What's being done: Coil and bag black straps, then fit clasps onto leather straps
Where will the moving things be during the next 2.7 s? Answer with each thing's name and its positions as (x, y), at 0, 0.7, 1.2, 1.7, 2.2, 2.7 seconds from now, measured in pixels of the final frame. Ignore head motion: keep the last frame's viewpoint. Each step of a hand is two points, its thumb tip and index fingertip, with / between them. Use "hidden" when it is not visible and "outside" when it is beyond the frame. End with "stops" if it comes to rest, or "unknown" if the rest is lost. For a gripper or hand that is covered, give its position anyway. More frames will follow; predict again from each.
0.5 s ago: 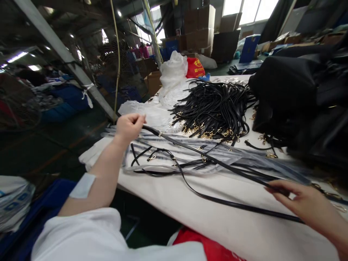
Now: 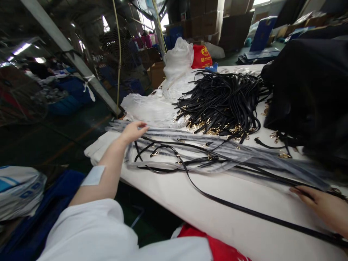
long black strap with buckle and gold clasps: (215, 154) (198, 153) (193, 152) stops
short black strap with gold buckle: (222, 144) (222, 144) (220, 144) (268, 187) (244, 182) (174, 123)
left hand: (148, 129)/(146, 127) (221, 155)/(217, 154) (219, 148)/(217, 148) (255, 203)/(250, 201) (264, 171)/(260, 172) (183, 122)/(179, 133)
right hand: (294, 190)/(292, 189) (296, 216)/(289, 211) (294, 204)/(290, 204) (278, 178)/(267, 171) (236, 199)/(227, 198) (253, 144)/(253, 145)

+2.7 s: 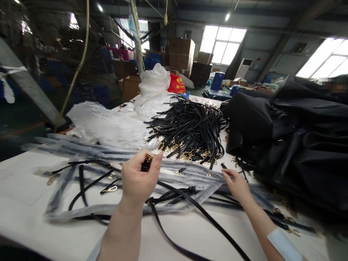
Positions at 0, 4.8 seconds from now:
short black strap with gold buckle: (147, 163) (190, 194)
left hand: (158, 155)/(151, 169) (192, 183)/(177, 197)
right hand: (223, 171)/(222, 172) (276, 232)/(268, 204)

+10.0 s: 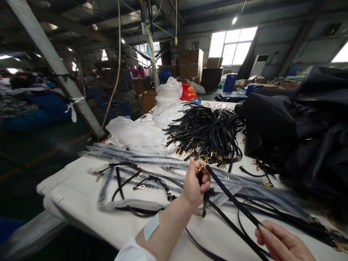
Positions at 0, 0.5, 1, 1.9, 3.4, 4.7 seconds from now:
short black strap with gold buckle: (200, 179) (200, 179) (213, 196) (248, 218) (246, 219) (239, 210)
long black leather strap: (237, 203) (237, 205) (241, 210) (281, 212) (289, 222) (272, 220)
left hand: (192, 157)/(206, 171) (194, 157)/(211, 172) (226, 179)/(231, 196) (249, 211)/(259, 213) (260, 224)/(258, 212) (266, 225)/(255, 213)

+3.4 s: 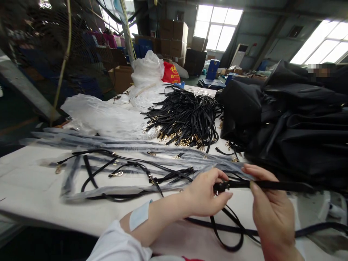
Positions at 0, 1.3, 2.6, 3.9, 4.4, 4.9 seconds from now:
short black strap with gold buckle: (219, 188) (214, 182) (218, 186) stops
long black leather strap: (250, 185) (238, 186) (237, 189) stops
left hand: (229, 190)/(228, 181) (233, 191)/(226, 182) (237, 196)/(233, 185) (239, 200)/(231, 188) stops
right hand: (251, 182)/(246, 172) (239, 184)/(236, 188) (234, 184)/(232, 190) (236, 189)/(235, 195) (235, 188)/(234, 190) (236, 189)/(235, 191)

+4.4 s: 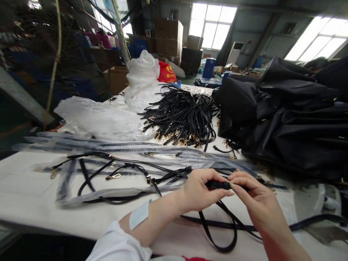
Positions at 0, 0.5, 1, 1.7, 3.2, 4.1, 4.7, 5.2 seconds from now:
short black strap with gold buckle: (214, 186) (215, 185) (216, 185) (240, 244) (233, 229) (235, 232) (234, 237) (236, 231)
long black leather strap: (235, 187) (235, 187) (235, 187) outside (252, 235) (259, 240) (256, 244) (268, 240)
left hand: (234, 195)/(226, 186) (235, 194)/(228, 186) (234, 195)/(228, 187) outside/(251, 250) (253, 232)/(246, 235) (256, 249)/(246, 233) (257, 254)/(248, 238) (260, 248)/(247, 226)
right hand: (231, 185)/(231, 187) (232, 187)/(231, 189) (232, 187)/(231, 188) (263, 258)/outside (255, 236)/(247, 229) (262, 243)/(257, 243) (267, 251)/(249, 247) (263, 241)/(259, 235)

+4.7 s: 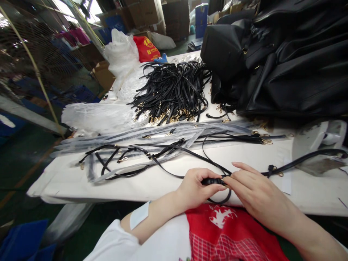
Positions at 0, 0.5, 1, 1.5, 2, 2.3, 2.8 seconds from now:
short black strap with gold buckle: (210, 181) (211, 177) (211, 180) (214, 181) (213, 179) (216, 185) (218, 184)
long black leather strap: (227, 183) (235, 178) (232, 180) (236, 178) (240, 179) (241, 183) (243, 183)
left hand: (226, 189)/(223, 181) (227, 184)/(221, 172) (230, 189)/(224, 180) (233, 189)/(226, 181) (233, 188)/(226, 180) (236, 196)/(228, 186) (238, 195)/(230, 185)
right hand: (234, 185)/(222, 186) (230, 179)/(226, 176) (228, 180)/(226, 182) (233, 177)/(231, 181) (234, 180)/(233, 183) (233, 183)/(232, 187) (235, 183)/(235, 188)

